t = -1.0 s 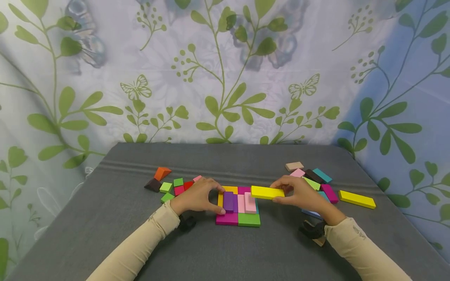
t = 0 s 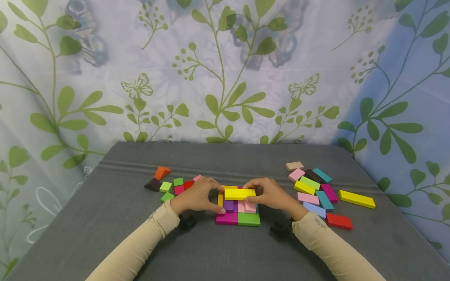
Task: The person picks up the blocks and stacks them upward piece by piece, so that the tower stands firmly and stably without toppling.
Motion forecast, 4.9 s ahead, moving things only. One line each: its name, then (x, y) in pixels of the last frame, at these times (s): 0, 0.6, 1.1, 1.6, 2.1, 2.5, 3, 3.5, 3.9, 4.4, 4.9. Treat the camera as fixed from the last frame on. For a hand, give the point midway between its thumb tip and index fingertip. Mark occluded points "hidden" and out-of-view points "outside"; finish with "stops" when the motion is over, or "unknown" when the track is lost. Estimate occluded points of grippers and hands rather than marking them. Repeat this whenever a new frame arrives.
long yellow block: (356, 199) (356, 199) (356, 199) (356, 199) (356, 199) (357, 198) (347, 187) (322, 182) (305, 184) (283, 190) (260, 199)
right hand: (248, 196) (247, 196) (260, 193) (303, 182) (355, 186) (368, 199) (355, 190) (331, 185) (315, 187) (291, 193) (269, 202)

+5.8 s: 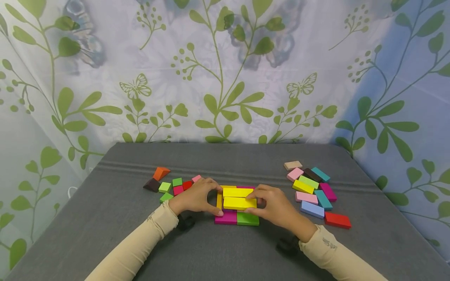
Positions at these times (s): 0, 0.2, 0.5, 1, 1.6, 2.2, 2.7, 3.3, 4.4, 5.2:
pink block: (295, 174) (295, 174) (295, 174) (295, 174) (295, 174) (291, 173) (262, 183) (240, 195) (235, 195) (235, 195)
left hand: (225, 204) (225, 204) (226, 202) (228, 200) (228, 201) (228, 201) (228, 201) (229, 200) (234, 199) (237, 198)
right hand: (250, 208) (250, 208) (254, 202) (257, 200) (299, 173) (295, 175) (265, 184) (243, 197) (280, 198) (316, 232)

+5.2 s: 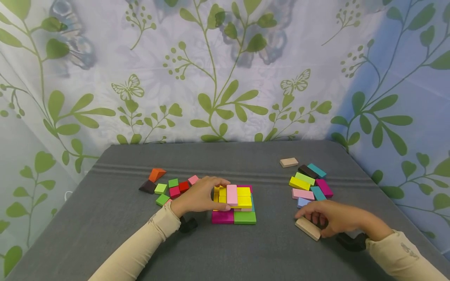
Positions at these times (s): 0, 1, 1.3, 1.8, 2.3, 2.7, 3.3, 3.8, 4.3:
plain wooden block: (308, 229) (253, 195) (244, 194) stops
light blue block: (304, 203) (304, 203) (304, 203) (304, 203) (304, 203) (307, 206) (292, 206) (267, 188) (247, 185)
right hand: (312, 228) (256, 196) (248, 196) (244, 196) (272, 190) (307, 201) (297, 208) (272, 190) (253, 185)

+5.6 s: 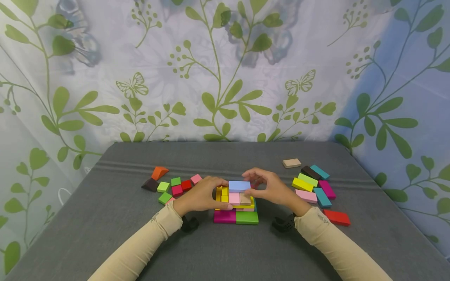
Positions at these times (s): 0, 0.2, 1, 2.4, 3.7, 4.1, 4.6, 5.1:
pink block: (307, 196) (307, 196) (307, 196) (281, 196) (240, 195) stops
right hand: (248, 186) (258, 185) (297, 190) (290, 198) (250, 199) (251, 193) (252, 192) (287, 179)

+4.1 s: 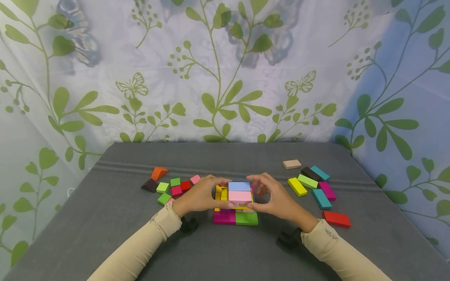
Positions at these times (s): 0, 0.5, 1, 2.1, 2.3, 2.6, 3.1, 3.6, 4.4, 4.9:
short yellow block: (297, 187) (297, 187) (297, 187) (268, 181) (261, 177) (249, 185) (241, 184) stops
right hand: (251, 194) (252, 193) (287, 180) (276, 184) (268, 180) (257, 185) (248, 185) (247, 186) (267, 170) (294, 159)

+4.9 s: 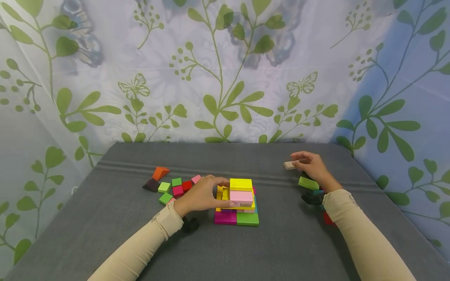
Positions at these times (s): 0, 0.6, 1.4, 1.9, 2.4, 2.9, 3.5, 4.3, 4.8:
plain wooden block: (290, 165) (294, 165) (274, 166) (256, 190) (246, 197) stops
right hand: (295, 160) (301, 164) (284, 169) (265, 192) (254, 201) (254, 199) (254, 190) (309, 183) (307, 184)

